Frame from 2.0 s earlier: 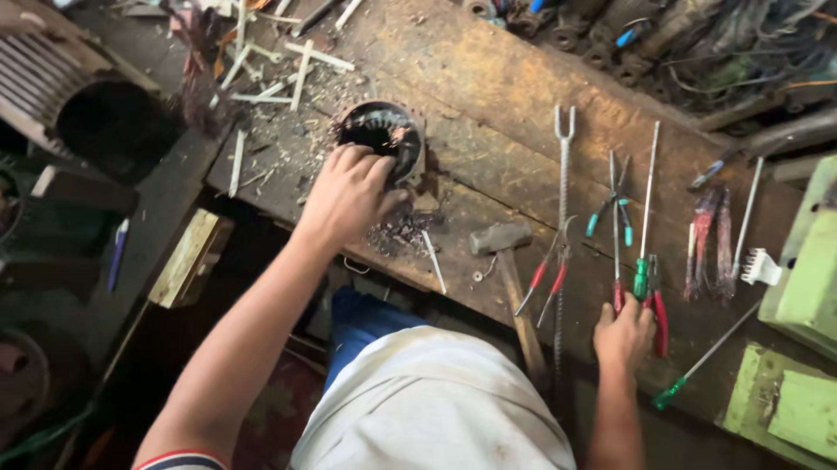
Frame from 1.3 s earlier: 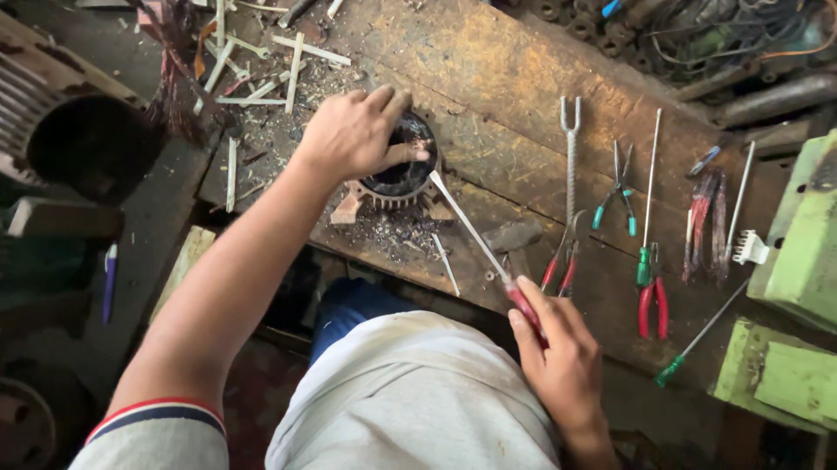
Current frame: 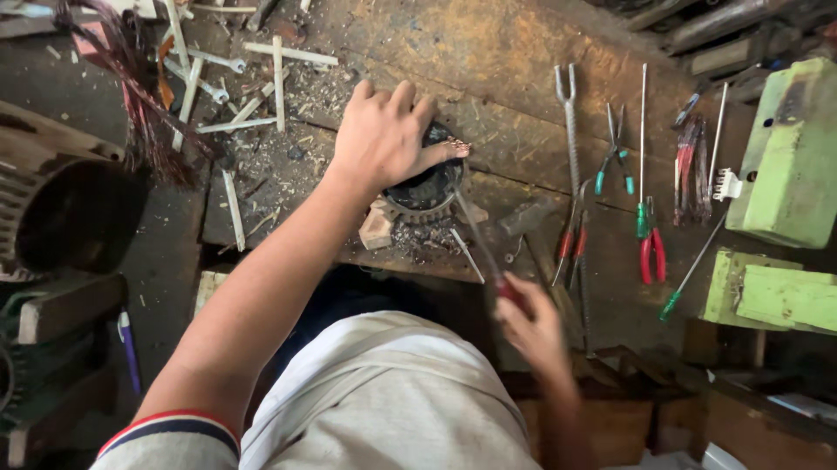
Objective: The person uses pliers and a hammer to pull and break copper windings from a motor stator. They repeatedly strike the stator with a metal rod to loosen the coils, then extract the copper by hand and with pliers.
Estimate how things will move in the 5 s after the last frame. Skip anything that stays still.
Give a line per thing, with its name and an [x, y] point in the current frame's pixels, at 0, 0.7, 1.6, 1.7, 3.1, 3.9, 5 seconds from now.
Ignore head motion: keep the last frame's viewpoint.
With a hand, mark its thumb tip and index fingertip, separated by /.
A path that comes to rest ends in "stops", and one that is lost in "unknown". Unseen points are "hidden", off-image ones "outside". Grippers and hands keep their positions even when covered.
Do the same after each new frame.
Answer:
finned motor stator with copper windings: [421, 180] [430, 179] [418, 168] [418, 168] [410, 163] stops
red-handled screwdriver: [489, 258] [611, 256] [613, 212] stops
large cutting pliers with red grips: [574, 235] [574, 235] [592, 239] [604, 248] [443, 216] [436, 226] [432, 214]
left hand: [461, 156]/[421, 111] [443, 230]/[438, 99] [404, 185]/[383, 164] [415, 217]/[402, 189] [418, 191]/[413, 168] [475, 281]/[408, 244] [453, 252]/[420, 249]
right hand: [502, 310]/[509, 283] [601, 292]/[620, 278] [575, 249]/[574, 248] [587, 273]/[584, 265] [483, 248]/[478, 208] [433, 287]/[418, 276] [432, 252]/[438, 239]

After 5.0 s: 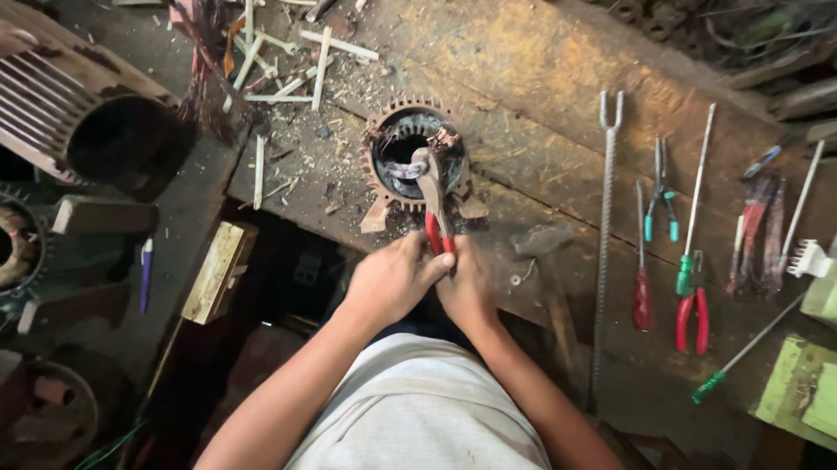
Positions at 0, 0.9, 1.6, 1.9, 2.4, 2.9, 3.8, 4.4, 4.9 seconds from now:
large cutting pliers with red grips: [435, 217] [433, 225] [414, 232] [401, 228] [428, 227] [466, 302] [510, 120] [488, 124] [497, 190]
left hand: [450, 260]/[421, 251] [402, 211]/[396, 176] [397, 212]/[386, 175] [393, 207]/[386, 171] [403, 209]/[392, 178] [410, 181]/[393, 163] [413, 203]/[367, 99] [421, 197]/[392, 117] [419, 205]/[386, 119]
right hand: [435, 259]/[444, 248] [458, 264]/[423, 257] [407, 273]/[395, 272] [382, 259]/[386, 269] [416, 261]/[417, 266] [469, 339]/[458, 295] [442, 179]/[489, 133] [432, 183]/[477, 158] [478, 230]/[498, 234]

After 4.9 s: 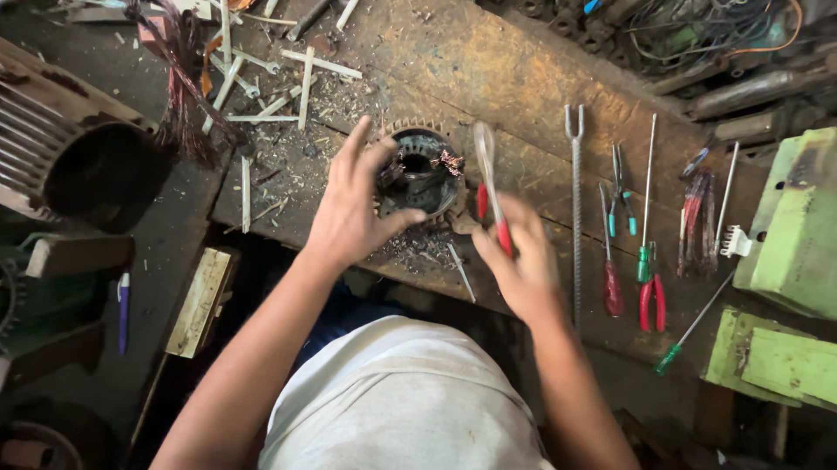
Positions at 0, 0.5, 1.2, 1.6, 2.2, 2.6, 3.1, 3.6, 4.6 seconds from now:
large cutting pliers with red grips: [492, 200] [434, 244] [430, 239] [438, 241] [436, 243] [433, 252] [442, 234] [430, 238] [399, 249]
left hand: [421, 218]/[387, 138] [418, 193]/[416, 172] [418, 200]/[414, 182] [420, 203]/[415, 188] [424, 195]/[418, 178] [414, 205]/[413, 190] [398, 195]/[415, 177] [391, 197]/[405, 188] [377, 200]/[384, 189]
right hand: [477, 238]/[495, 241] [456, 281]/[463, 272] [421, 290]/[424, 273] [437, 314]/[428, 296] [431, 286]/[414, 301] [410, 291]/[411, 311] [433, 284]/[459, 276] [429, 289]/[408, 280] [360, 289]/[363, 284]

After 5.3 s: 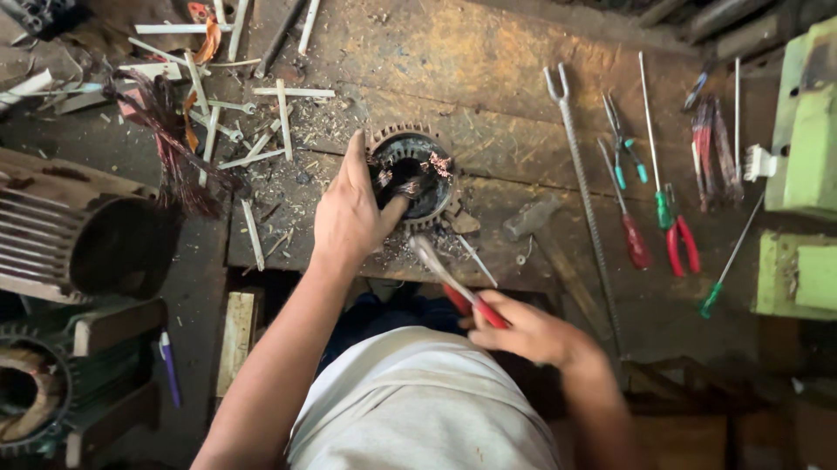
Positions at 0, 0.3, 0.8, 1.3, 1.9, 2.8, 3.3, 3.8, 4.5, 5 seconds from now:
red-handled screwdriver: [624, 209] [624, 209] [624, 209] [614, 200] [514, 271] [490, 268] [503, 260] [489, 269] [461, 241] [429, 198]
large cutting pliers with red grips: [464, 292] [538, 263] [567, 203] [563, 196] stops
left hand: [400, 201]/[348, 132] [386, 171]/[364, 150] [394, 172]/[458, 143] [425, 157]/[430, 136] [394, 104]/[410, 118] [390, 121]/[406, 163] [389, 126]/[401, 163] [382, 127]/[398, 163] [377, 120]/[391, 156] [365, 134]/[381, 128]
right hand: [473, 340]/[482, 329] [534, 285]/[552, 279] [549, 224]/[565, 219] [606, 222]/[620, 202] [544, 308]/[536, 270] [525, 315]/[523, 280] [540, 302]/[526, 266] [506, 311]/[509, 275] [507, 280]/[488, 240] [476, 202]/[476, 188]

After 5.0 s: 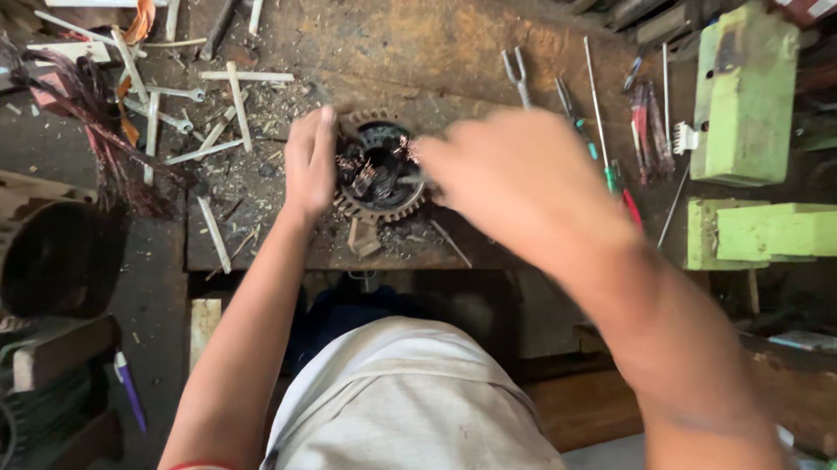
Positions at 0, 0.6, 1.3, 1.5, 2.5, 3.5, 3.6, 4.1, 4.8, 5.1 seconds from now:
finned motor stator with copper windings: [379, 170] [372, 165] [357, 156] [360, 157] [370, 157] [378, 158] [379, 158] [383, 163] [381, 165] [378, 170]
red-handled screwdriver: [416, 179] [582, 191] [584, 183] stops
large cutting pliers with red grips: [523, 174] [523, 174] [520, 168] [550, 177] [430, 227] [406, 214] [404, 207] [404, 176] [389, 194] [403, 203]
left hand: [329, 117]/[343, 112] [381, 201]/[362, 161] [372, 175]/[377, 158] [371, 185]/[370, 164] [386, 189]/[382, 178] [389, 195]/[380, 181] [390, 197]/[381, 183] [392, 195]/[385, 193] [391, 199]/[384, 187] [417, 252]/[404, 236]
right hand: [457, 182]/[455, 168] [576, 222]/[590, 208] [512, 179]/[521, 172] [544, 189]/[552, 177] [491, 218]/[481, 191] [466, 204]/[461, 180] [460, 190]/[461, 171] [446, 142]/[443, 130] [454, 224]/[452, 193] [464, 234]/[463, 206]

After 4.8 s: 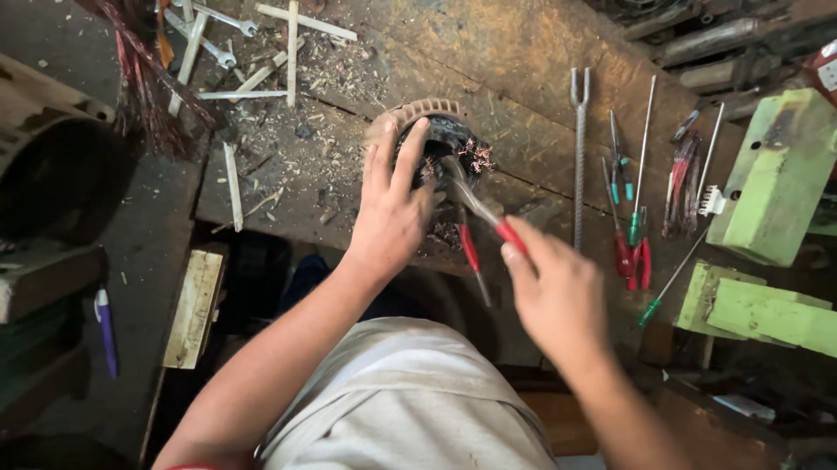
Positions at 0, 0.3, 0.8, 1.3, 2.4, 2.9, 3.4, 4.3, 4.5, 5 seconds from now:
large cutting pliers with red grips: [480, 219] [478, 224] [471, 225] [471, 226] [461, 240] [464, 222] [472, 215] [462, 228] [448, 232] [451, 222]
left hand: [431, 197]/[427, 183] [447, 260]/[439, 241] [510, 240]/[488, 235] [509, 247]/[483, 240] [488, 282]/[465, 271] [442, 241]/[431, 217] [433, 191]/[434, 148] [421, 198]/[408, 140] [416, 194]/[403, 138] [407, 201]/[396, 141]
right hand: [501, 247]/[507, 213] [505, 256]/[510, 227] [498, 268]/[502, 243] [480, 304]/[466, 299] [456, 290]/[450, 281] [475, 265]/[488, 248] [467, 262]/[486, 262] [476, 267]/[461, 263] [450, 288]/[463, 293] [477, 276]/[437, 247]

